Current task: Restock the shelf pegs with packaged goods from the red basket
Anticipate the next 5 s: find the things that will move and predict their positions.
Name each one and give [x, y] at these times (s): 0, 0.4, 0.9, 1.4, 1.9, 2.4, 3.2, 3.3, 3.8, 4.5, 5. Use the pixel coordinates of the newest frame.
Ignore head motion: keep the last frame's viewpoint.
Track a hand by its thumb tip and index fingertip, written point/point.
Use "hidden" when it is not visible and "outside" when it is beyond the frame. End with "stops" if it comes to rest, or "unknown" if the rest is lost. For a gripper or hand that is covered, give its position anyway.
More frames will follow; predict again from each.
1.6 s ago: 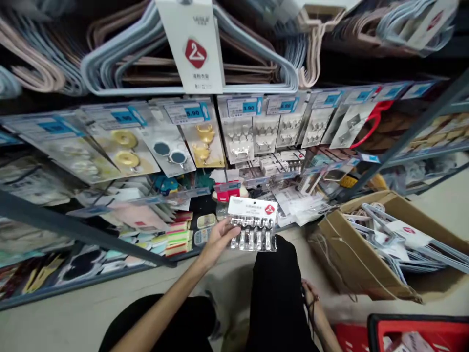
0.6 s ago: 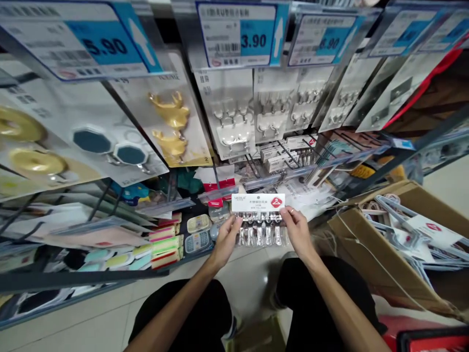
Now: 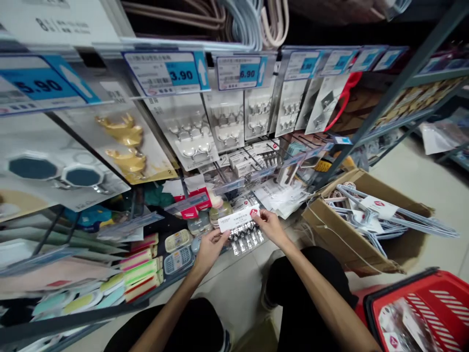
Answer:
pack of metal clips in rows with white header card: [242, 229] [248, 235] [243, 235] [238, 235] [246, 227] [282, 186] [280, 173] [277, 172] [274, 168] [269, 164] [277, 167]

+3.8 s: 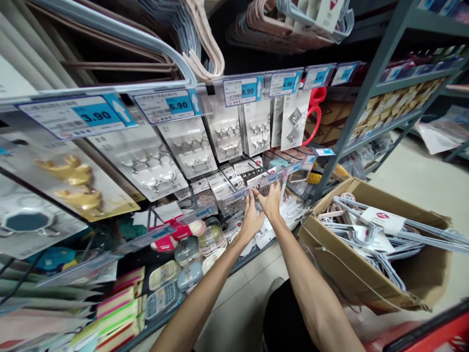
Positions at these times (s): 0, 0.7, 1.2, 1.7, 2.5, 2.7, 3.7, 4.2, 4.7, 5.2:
pack of metal clips in rows with white header card: [259, 186] [253, 183] [260, 185] [269, 191] [258, 185] stops
brown comb in pastel package: hidden hidden hidden hidden hidden hidden hidden outside outside [170, 263]
left hand: [263, 211]/[252, 189] [258, 216]/[251, 197] [265, 199]/[262, 195] [272, 185]/[270, 193] [256, 203]/[258, 204] [254, 199]/[257, 199] [240, 297]/[234, 292] unknown
right hand: [256, 188]/[268, 181] [249, 180]/[260, 173] [284, 180]/[279, 181] [283, 179]/[282, 183] [267, 190]/[267, 194] [265, 189]/[266, 192] [312, 235]/[308, 233] outside unknown

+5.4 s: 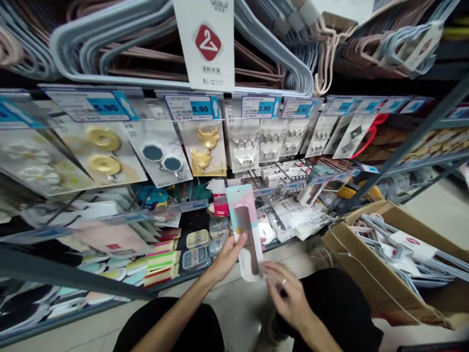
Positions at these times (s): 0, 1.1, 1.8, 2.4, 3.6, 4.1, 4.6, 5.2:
brown comb in pastel package: [245, 233] [264, 237] [261, 236] [265, 240] [283, 230] [274, 232] [265, 226] [255, 218]
left hand: [248, 233]/[258, 235] [267, 248]/[265, 254] [266, 251]/[264, 255] [267, 251]/[265, 257] [283, 255]/[275, 260] [278, 263]/[274, 265] [271, 263]/[267, 256] [258, 251]/[254, 252]
right hand: [270, 277]/[261, 266] [273, 216]/[270, 217] [270, 218]/[265, 220] [272, 220]/[267, 221] [295, 216]/[290, 215] [284, 217]/[278, 218] [265, 227]/[264, 222] [265, 228]/[259, 226]

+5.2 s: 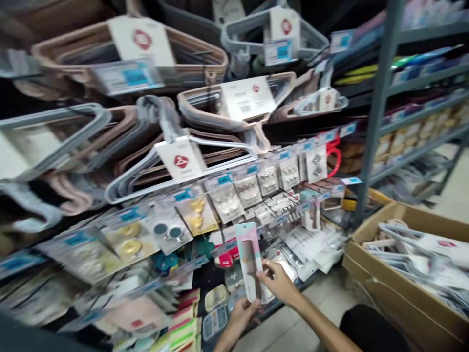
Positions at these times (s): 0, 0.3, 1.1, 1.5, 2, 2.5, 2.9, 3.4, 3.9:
brown comb in pastel package: [251, 262] [264, 261] [283, 250] [288, 239] [301, 248] [312, 262] [311, 265] [302, 243] [329, 233]
left hand: [259, 299]/[262, 301] [250, 308]/[250, 308] [218, 311]/[220, 296] [273, 274]/[269, 269] [322, 292]/[317, 302] [300, 244]/[302, 248] [303, 248]/[304, 251] [296, 239]/[294, 242] [323, 227]/[321, 229]
right hand: [258, 271]/[254, 270] [271, 269]/[266, 267] [291, 261]/[283, 255] [303, 253]/[296, 247] [317, 243]/[309, 242] [311, 244]/[310, 244] [319, 253]/[314, 250] [336, 242]/[332, 236] [329, 225]/[330, 222]

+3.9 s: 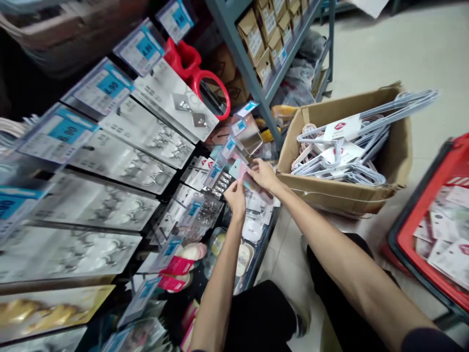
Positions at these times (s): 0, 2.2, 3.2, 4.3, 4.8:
brown comb in pastel package: [249, 180] [237, 167] [234, 160] [234, 165] [234, 165]
left hand: [238, 180]/[241, 181] [233, 177]/[235, 176] [239, 165]/[242, 174] [248, 253]/[247, 251] [246, 252]/[244, 248]
right hand: [246, 172]/[247, 167] [240, 183]/[242, 182] [242, 158]/[240, 159] unknown

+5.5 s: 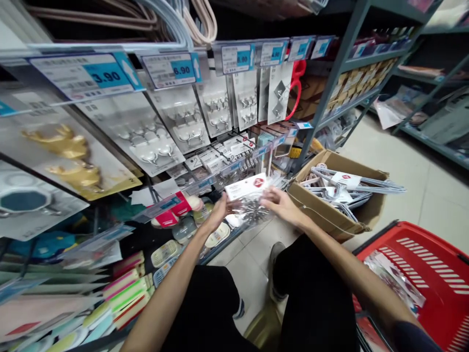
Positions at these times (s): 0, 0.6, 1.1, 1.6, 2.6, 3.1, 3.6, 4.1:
pack of metal clips in a ring with white header card: [250, 198] [242, 206] stops
left hand: [228, 193]/[243, 199] [237, 205]/[240, 207] [237, 204]/[241, 207] [230, 200]/[233, 204] stops
right hand: [264, 204]/[267, 198] [249, 195]/[251, 201] stops

